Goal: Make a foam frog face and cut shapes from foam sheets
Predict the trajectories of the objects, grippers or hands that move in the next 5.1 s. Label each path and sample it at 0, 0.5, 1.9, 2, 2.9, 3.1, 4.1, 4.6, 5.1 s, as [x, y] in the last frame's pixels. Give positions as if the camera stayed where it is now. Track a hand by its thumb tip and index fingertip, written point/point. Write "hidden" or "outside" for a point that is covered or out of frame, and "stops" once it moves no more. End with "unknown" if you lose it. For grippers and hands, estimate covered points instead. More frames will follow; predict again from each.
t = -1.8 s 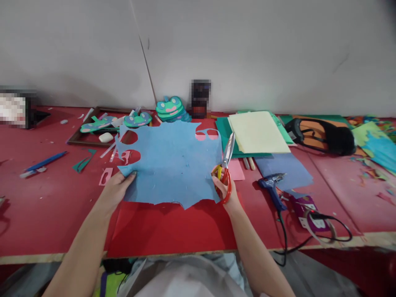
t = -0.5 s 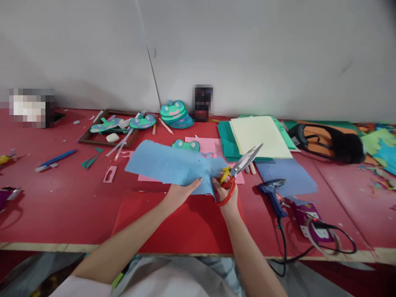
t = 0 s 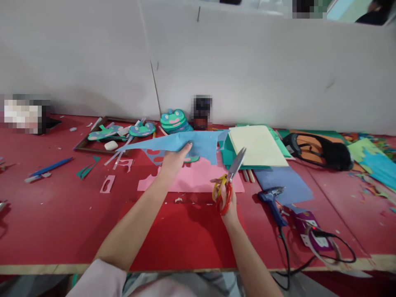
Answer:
large light blue foam sheet: [179, 143] [146, 124] [157, 128] [158, 128] [160, 129] [161, 129] [163, 131] [167, 134] [170, 135]
red and yellow scissors: [228, 179] [197, 171] [196, 174] [197, 174] [198, 173] [198, 173] [200, 173] [202, 172] [203, 171]
left hand: [192, 143]/[189, 141] [157, 121]/[154, 119] [174, 128]/[172, 125] [174, 129]/[172, 126] [176, 130]/[173, 126] [176, 130]/[173, 126] [180, 132]/[177, 128] [186, 137]/[184, 135] [188, 138]/[186, 137]
right hand: [221, 184]/[217, 182] [192, 174]/[193, 176] [192, 181]/[191, 181] [192, 180]/[191, 180] [193, 179]/[193, 180] [192, 180]/[194, 182] [194, 178]/[195, 182] [198, 176]/[196, 180] [199, 176]/[197, 180]

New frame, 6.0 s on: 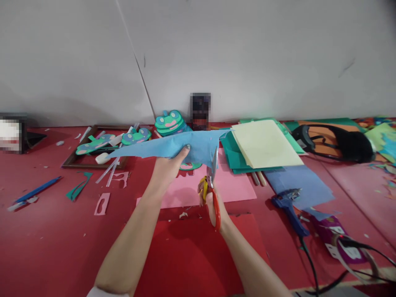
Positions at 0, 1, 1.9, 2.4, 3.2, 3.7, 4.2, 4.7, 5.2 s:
large light blue foam sheet: [172, 146] [170, 144] [176, 148] [176, 145] [175, 147] [176, 147] [177, 147] [180, 149] [178, 147]
left hand: [188, 147]/[186, 142] [186, 145]/[183, 141] [193, 148]/[191, 146] [189, 146]/[187, 142] [191, 146]/[188, 145] [191, 146]/[188, 142] [193, 148]/[190, 145] [197, 150]/[194, 149] [191, 148]/[188, 145]
right hand: [207, 191]/[201, 192] [203, 190]/[202, 192] [207, 186]/[204, 191] [199, 192]/[206, 190] [206, 186]/[206, 191] [204, 187]/[207, 194] [206, 186]/[207, 194] stops

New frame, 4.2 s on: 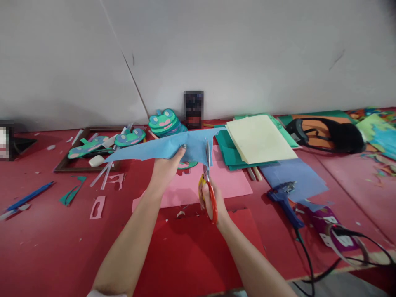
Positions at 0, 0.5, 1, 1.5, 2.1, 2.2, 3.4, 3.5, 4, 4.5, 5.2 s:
large light blue foam sheet: [170, 147] [173, 148] [170, 146] [144, 138] [153, 143] [154, 143] [158, 141] [158, 141] [159, 123] [198, 155] [264, 139]
red and yellow scissors: [207, 177] [210, 178] [207, 177] [205, 183] [202, 191] [203, 191] [203, 190] [203, 190] [207, 175] [210, 176] [210, 176]
left hand: [186, 146]/[184, 144] [190, 149]/[188, 147] [184, 146]/[182, 144] [148, 141]/[148, 139] [155, 150]/[155, 151] [155, 151]/[156, 151] [153, 147]/[153, 146] [153, 146]/[152, 145] [145, 136]/[143, 126] [182, 173]/[184, 164] [186, 166]/[195, 154]

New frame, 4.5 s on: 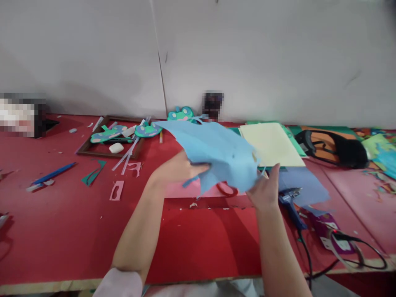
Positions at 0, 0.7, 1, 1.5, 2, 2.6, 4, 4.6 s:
large light blue foam sheet: [215, 152] [275, 144] [272, 144] stops
small blue foam strip: [190, 181] [190, 181] [190, 181] [196, 177] [208, 162] [211, 160] [206, 157] [210, 160]
left hand: [209, 164]/[209, 157] [211, 159]/[217, 149] [193, 158]/[196, 157] [191, 178]/[191, 178] [207, 159]/[205, 160] [210, 162]/[210, 163] [204, 157]/[203, 158] [208, 160]/[209, 160]
right hand: [272, 164]/[243, 160] [304, 148]/[311, 139] [253, 158]/[255, 149] [214, 164]/[211, 162] [217, 158]/[211, 160] [214, 159]/[213, 158] [208, 163]/[209, 163] [214, 159]/[212, 159]

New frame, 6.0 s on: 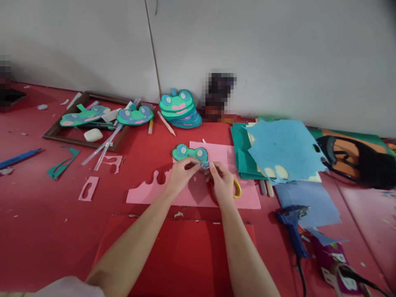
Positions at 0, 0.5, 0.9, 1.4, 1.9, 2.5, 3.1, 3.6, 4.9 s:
small blue foam strip: [205, 166] [205, 165] [205, 166] [205, 165] [202, 166] [204, 165] [206, 167] [193, 186] [189, 188]
blue hot glue gun: [291, 224] [291, 224] [291, 224] [291, 224] [291, 224] [291, 224] [292, 218] [320, 248] [215, 208]
left hand: [201, 164]/[201, 166] [201, 164]/[203, 165] [202, 165]/[200, 165] [201, 165]/[203, 165] [204, 166]/[202, 165] [204, 164]/[202, 163] [206, 169]/[203, 165] [193, 188]/[193, 183] [188, 185]/[189, 184]
right hand: [211, 164]/[206, 165] [211, 165]/[207, 166] [210, 165]/[206, 166] [212, 164]/[208, 166] [208, 165]/[208, 165] [225, 168]/[223, 163] [285, 226]/[297, 219] [306, 252]/[297, 244] [211, 217]/[209, 217]

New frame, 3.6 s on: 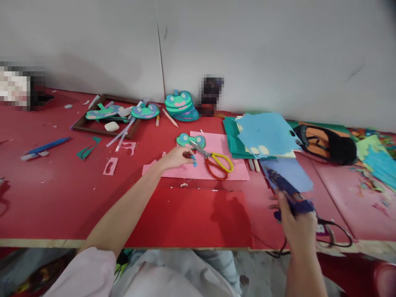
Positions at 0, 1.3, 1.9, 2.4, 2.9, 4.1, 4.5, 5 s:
blue hot glue gun: [289, 194] [211, 177] stops
right hand: [279, 196]/[275, 197] [209, 181]/[208, 186] [208, 180]/[209, 183] [206, 179]/[210, 183] [206, 179]/[210, 180] [206, 181]/[212, 186] [207, 180]/[212, 184] [206, 178]/[210, 183]

